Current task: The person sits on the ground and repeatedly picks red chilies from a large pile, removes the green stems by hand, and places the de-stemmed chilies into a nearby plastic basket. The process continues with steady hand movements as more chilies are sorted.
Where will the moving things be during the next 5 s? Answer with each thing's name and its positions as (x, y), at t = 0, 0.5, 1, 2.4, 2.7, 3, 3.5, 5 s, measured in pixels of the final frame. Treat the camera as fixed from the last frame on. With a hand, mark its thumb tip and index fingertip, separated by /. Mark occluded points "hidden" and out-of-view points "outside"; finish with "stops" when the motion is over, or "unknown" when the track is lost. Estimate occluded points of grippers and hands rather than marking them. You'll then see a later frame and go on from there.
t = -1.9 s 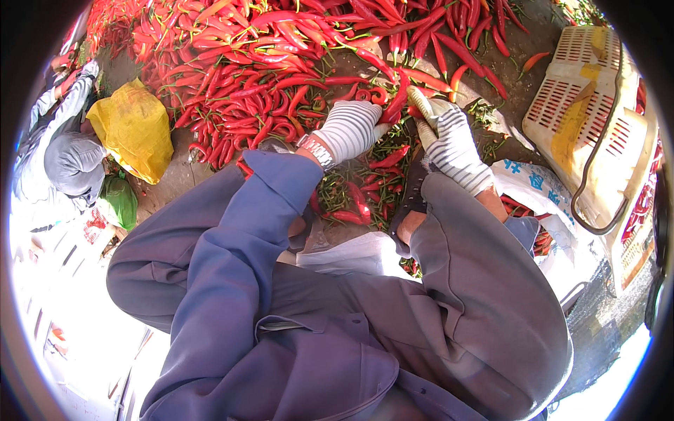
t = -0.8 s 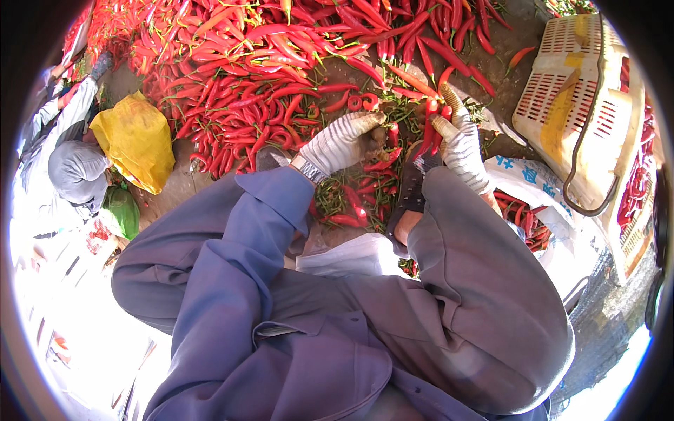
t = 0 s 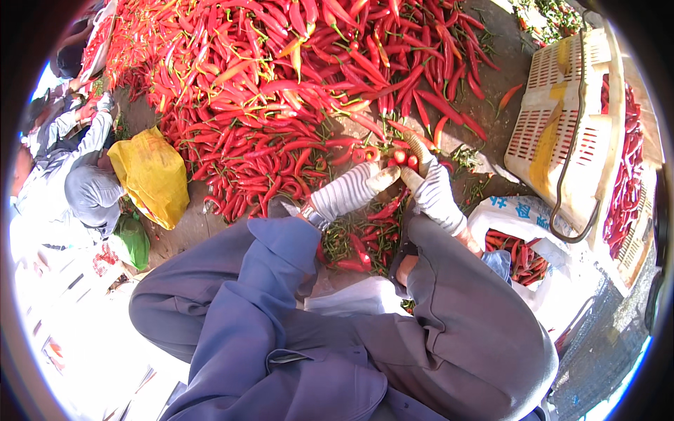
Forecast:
bunch of red chilies: hidden hidden hidden hidden (395, 134) (401, 168) (423, 160) (387, 172)
left hand: (391, 180)/(401, 168) (379, 183)/(389, 177) (394, 181)/(393, 179) (416, 131)/(407, 121) (385, 119)/(384, 123) (394, 163)/(401, 164) (397, 168)/(401, 171) (385, 181)/(387, 178)
right hand: (400, 170)/(406, 136) (403, 177)/(403, 144) (403, 179)/(402, 147) (481, 164)/(491, 127) (404, 154)/(407, 111) (401, 181)/(400, 156) (422, 168)/(425, 142) (399, 186)/(385, 161)

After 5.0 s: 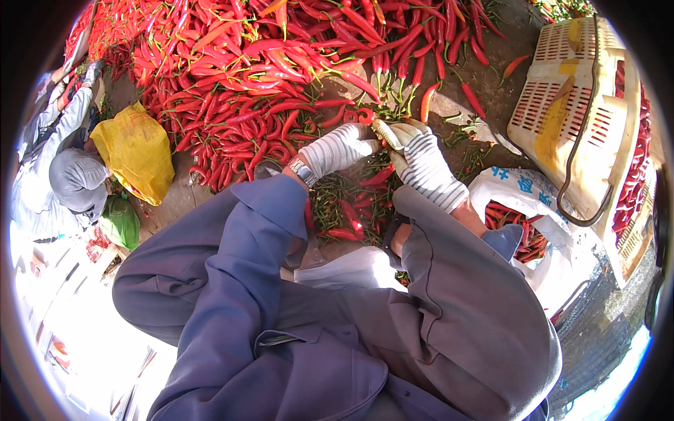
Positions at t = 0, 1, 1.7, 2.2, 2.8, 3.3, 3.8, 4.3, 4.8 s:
bunch of red chilies: (381, 135) (446, 137) (458, 122) (414, 140) (405, 130) (499, 121) hidden hidden hidden
left hand: (380, 145)/(382, 141) (388, 180)/(380, 169) (420, 119)/(410, 111) (402, 144)/(404, 132) (372, 132)/(371, 119) (385, 133)/(388, 126) (389, 175)/(384, 165) (366, 83)/(353, 74) (372, 106)/(357, 98)
right hand: (395, 150)/(380, 123) (441, 142)/(453, 116) (457, 131)/(466, 100) (417, 150)/(404, 121) (409, 144)/(405, 106) (490, 139)/(522, 93) unknown

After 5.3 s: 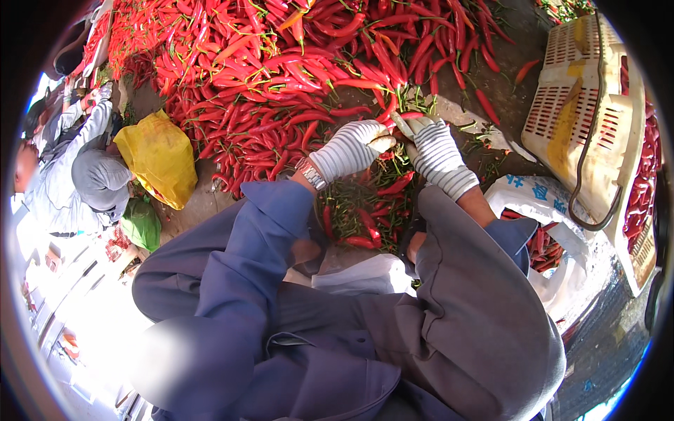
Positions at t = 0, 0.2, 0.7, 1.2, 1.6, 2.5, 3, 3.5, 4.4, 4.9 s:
bunch of red chilies: (390, 128) (400, 148) (413, 147) (407, 151) (414, 149) (433, 140) (394, 156) (402, 163) (427, 149) (393, 130)
left hand: (390, 144)/(384, 136) (400, 154)/(391, 143) (406, 145)/(407, 147) (399, 145)/(399, 144) (404, 158)/(410, 148) (387, 137)/(380, 123) (390, 160)/(379, 151) (395, 157)/(396, 158) (391, 180)/(378, 162) (372, 140)/(363, 134)
right hand: (408, 145)/(393, 111) (410, 155)/(397, 123) (412, 159)/(412, 130) (416, 164)/(406, 133) (420, 162)/(408, 132) (428, 146)/(433, 116) (399, 163)/(386, 137) (406, 172)/(392, 151) (428, 156)/(431, 129) (403, 143)/(400, 109)

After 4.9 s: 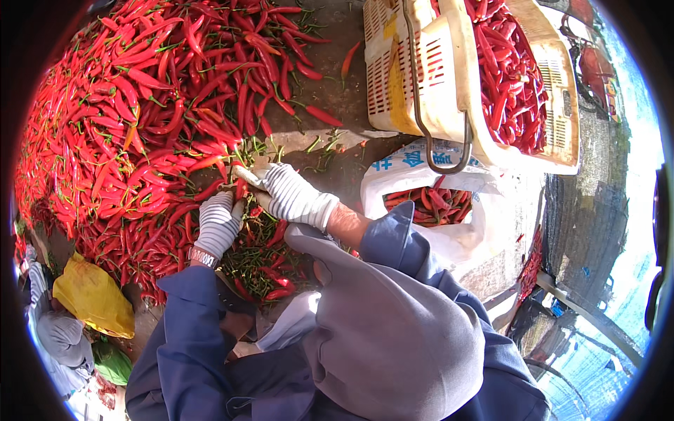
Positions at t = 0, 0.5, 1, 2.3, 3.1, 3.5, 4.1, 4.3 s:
bunch of red chilies: (246, 189) (252, 198) (250, 176) (370, 216) hidden hidden hidden hidden
long red chili: hidden hidden hidden hidden hidden hidden (575, 158) (555, 128)
left hand: (241, 203)/(232, 201) (239, 207)/(251, 207) (230, 191)/(231, 184) (337, 214)/(345, 198) (272, 240)/(260, 234) (273, 243)/(261, 235) (257, 249)/(245, 239) (258, 249)/(246, 239)
right hand: (261, 195)/(243, 168) (258, 210)/(236, 186) (268, 197)/(229, 158) (376, 243)/(332, 184) (522, 78)/(516, 47) (546, 82)/(549, 64) (594, 166)/(592, 137) (574, 127)/(577, 110)

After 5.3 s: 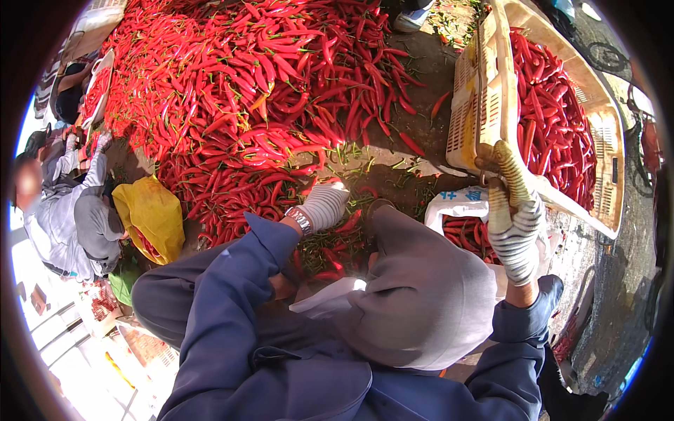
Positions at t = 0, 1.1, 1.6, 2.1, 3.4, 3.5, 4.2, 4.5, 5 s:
bunch of red chilies: hidden (341, 173) (358, 197) (385, 176) (366, 198) (366, 197) (404, 181) (403, 166) (377, 182)
left hand: (345, 203)/(340, 195) (342, 190)/(346, 171) (355, 195)/(352, 199) (352, 217)/(351, 208) (355, 199)/(354, 204) (354, 196)/(355, 203) (379, 158)/(371, 147) (376, 154)/(373, 150) (367, 176)/(362, 173)
right hand: (499, 177)/(499, 142) (356, 188)/(346, 157) (363, 205)/(356, 184) (384, 183)/(384, 161) (366, 210)/(361, 185) (366, 209)/(361, 184) (397, 181)/(409, 164) (396, 171)/(410, 151) (371, 192)/(378, 163)

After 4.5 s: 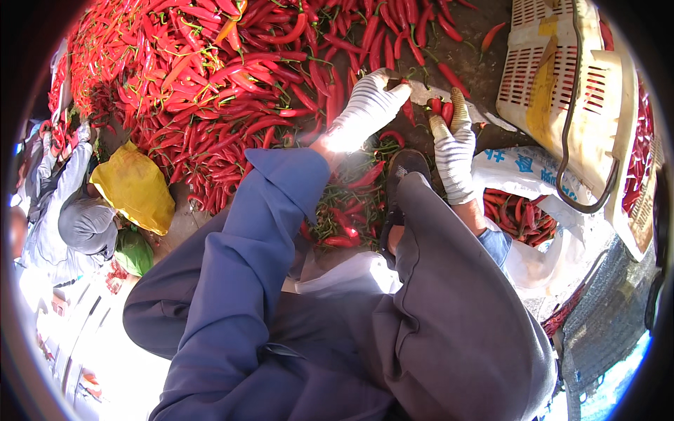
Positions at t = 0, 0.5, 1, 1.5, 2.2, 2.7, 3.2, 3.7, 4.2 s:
bunch of red chilies: (441, 109) (405, 126) (406, 121) (638, 155) hidden hidden hidden hidden hidden
red chili: (453, 80) (453, 80) (453, 80) (453, 80) (453, 80) (437, 96) (395, 150) (399, 145) (402, 130)
left hand: (405, 89)/(399, 82) (392, 118)/(383, 111) (373, 99)/(382, 103) (365, 207)/(364, 187) (377, 179)/(364, 176) (394, 126)/(392, 131) (380, 165)/(382, 143) (369, 195)/(357, 183) (363, 121)/(347, 119)
right hand: (433, 115)/(453, 90) (396, 139)/(407, 101) (401, 133)/(410, 92) unknown

